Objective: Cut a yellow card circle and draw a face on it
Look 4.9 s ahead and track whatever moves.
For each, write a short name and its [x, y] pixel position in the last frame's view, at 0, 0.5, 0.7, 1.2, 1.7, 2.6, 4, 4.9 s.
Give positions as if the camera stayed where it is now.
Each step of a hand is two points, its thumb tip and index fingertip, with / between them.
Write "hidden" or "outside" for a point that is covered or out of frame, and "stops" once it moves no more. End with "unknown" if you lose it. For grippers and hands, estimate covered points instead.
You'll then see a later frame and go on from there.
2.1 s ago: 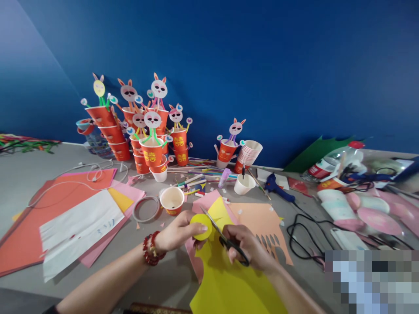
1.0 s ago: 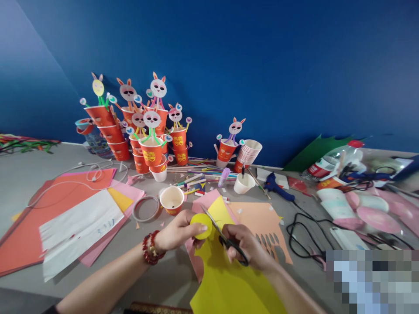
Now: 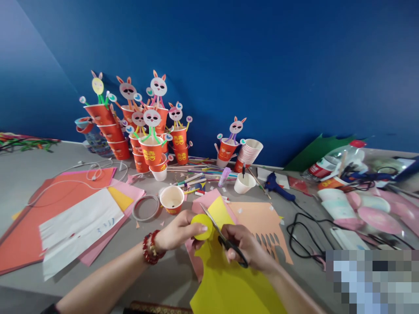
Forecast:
black-handled scissors: [223, 237] [223, 237] [224, 232] [227, 221] [236, 211] [227, 218] [244, 205] [271, 194]
yellow card sheet: [230, 274] [231, 274] [231, 274] [226, 266] [232, 275] [228, 275] [231, 278] hidden
yellow card circle: [202, 226] [201, 225] [200, 224] [190, 202] [213, 218] [206, 219] hidden hidden
left hand: [210, 226]/[198, 244] [209, 226]/[197, 244] [209, 224]/[198, 242] [196, 200]/[195, 218] [220, 217]/[211, 224] [198, 229]/[200, 227] [220, 220]/[221, 219] unknown
right hand: [229, 255]/[231, 246] [221, 254]/[230, 246] [224, 246]/[231, 241] [231, 226]/[226, 230] [235, 212]/[232, 218] [221, 220]/[230, 226] [239, 206]/[245, 216] [265, 196]/[261, 204]

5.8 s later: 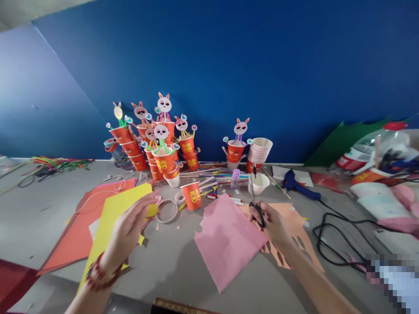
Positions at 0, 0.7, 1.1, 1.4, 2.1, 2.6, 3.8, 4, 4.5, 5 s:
black-handled scissors: [254, 203] [243, 213] [244, 213] [257, 206] [286, 209] [289, 211] [279, 213] stops
yellow card sheet: [114, 225] [114, 225] [114, 225] [114, 225] [114, 225] [114, 225] [114, 225] [114, 225] [120, 213] [92, 199]
yellow card circle: [151, 209] [181, 225] [199, 235] [210, 241] [220, 238] [218, 233] [223, 229] stops
left hand: [149, 206]/[159, 201] [180, 213]/[194, 210] [177, 220]/[192, 216] [207, 234]/[218, 227] [210, 236]/[223, 230] [216, 243]/[222, 232] [220, 252]/[226, 234] [182, 235]/[178, 245] [133, 217]/[137, 214] [86, 222]/[88, 219]
right hand: [248, 207]/[254, 216] [240, 217]/[245, 220] [239, 217]/[244, 220] [251, 209]/[256, 216] [283, 216]/[293, 220] [285, 214]/[295, 222] [283, 217]/[288, 221] [286, 214]/[291, 218] [256, 237]/[254, 225] [249, 243]/[249, 224]

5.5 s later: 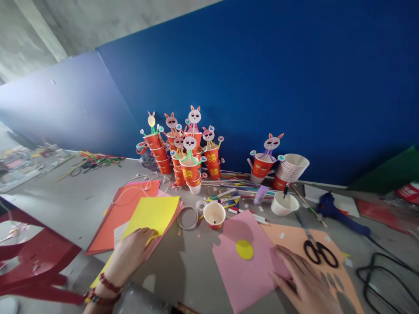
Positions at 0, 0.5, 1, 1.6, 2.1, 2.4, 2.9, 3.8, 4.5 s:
yellow card sheet: [144, 225] [155, 223] stops
yellow card circle: [245, 249] [245, 249] [245, 249] [243, 260] [239, 253] [233, 258] [240, 253] [235, 257] [235, 257]
pink card sheet: [246, 258] [246, 258] [253, 259] [297, 265] outside [290, 269] [262, 269] [248, 266] [248, 266]
red paper cup: [215, 216] [215, 216] [215, 216] [215, 216] [215, 216] [215, 216] [215, 216] [202, 211] [209, 215]
left hand: [154, 236]/[156, 238] [173, 236]/[175, 237] [217, 278]/[228, 256] [240, 296]/[254, 270] [234, 277]/[247, 259] [229, 263]/[241, 260] [232, 258]/[243, 254] [208, 219]/[199, 196] [213, 224]/[203, 202]
right hand: [275, 270]/[274, 250] [274, 268]/[273, 248] [272, 256]/[266, 238] [341, 286]/[340, 280] outside/[388, 290] [321, 277]/[319, 275] [288, 274]/[283, 261] [285, 268]/[281, 258] [227, 203]/[219, 201]

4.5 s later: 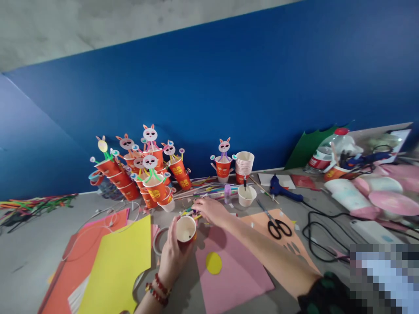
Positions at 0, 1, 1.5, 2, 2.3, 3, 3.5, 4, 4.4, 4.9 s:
black-handled scissors: [274, 222] [274, 222] [274, 222] [275, 223] [277, 225] [242, 261] [231, 258] stops
small pink paper scrap: hidden [210, 214] [222, 248] [218, 233] [217, 234] [211, 234] [216, 235] stops
left hand: [191, 238]/[176, 219] [181, 245]/[183, 237] [222, 247]/[219, 254] [225, 246]/[222, 253] [224, 246]/[222, 247] [211, 230]/[210, 236] [215, 233]/[214, 238] [217, 233]/[215, 239] [217, 232]/[215, 236] [215, 232]/[214, 233]
right hand: [201, 211]/[194, 211] [221, 211]/[217, 213] [236, 245]/[230, 247] [282, 231]/[284, 231] [279, 229]/[285, 234] [244, 278]/[248, 277] [229, 270]/[236, 274] [229, 268]/[236, 274] [231, 267]/[236, 274] [233, 268]/[240, 275]

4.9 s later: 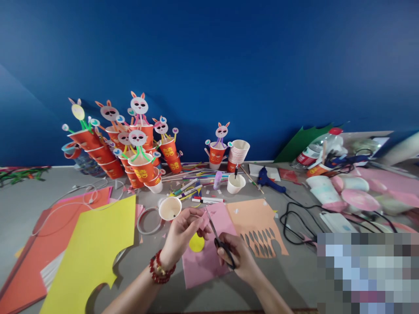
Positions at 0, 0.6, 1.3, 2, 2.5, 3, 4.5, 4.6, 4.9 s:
left hand: [204, 216]/[202, 217] [202, 216]/[201, 215] [206, 217]/[204, 223] [207, 220]/[204, 227] [207, 221]/[203, 223] [206, 221]/[201, 224] [205, 220]/[205, 227] stops

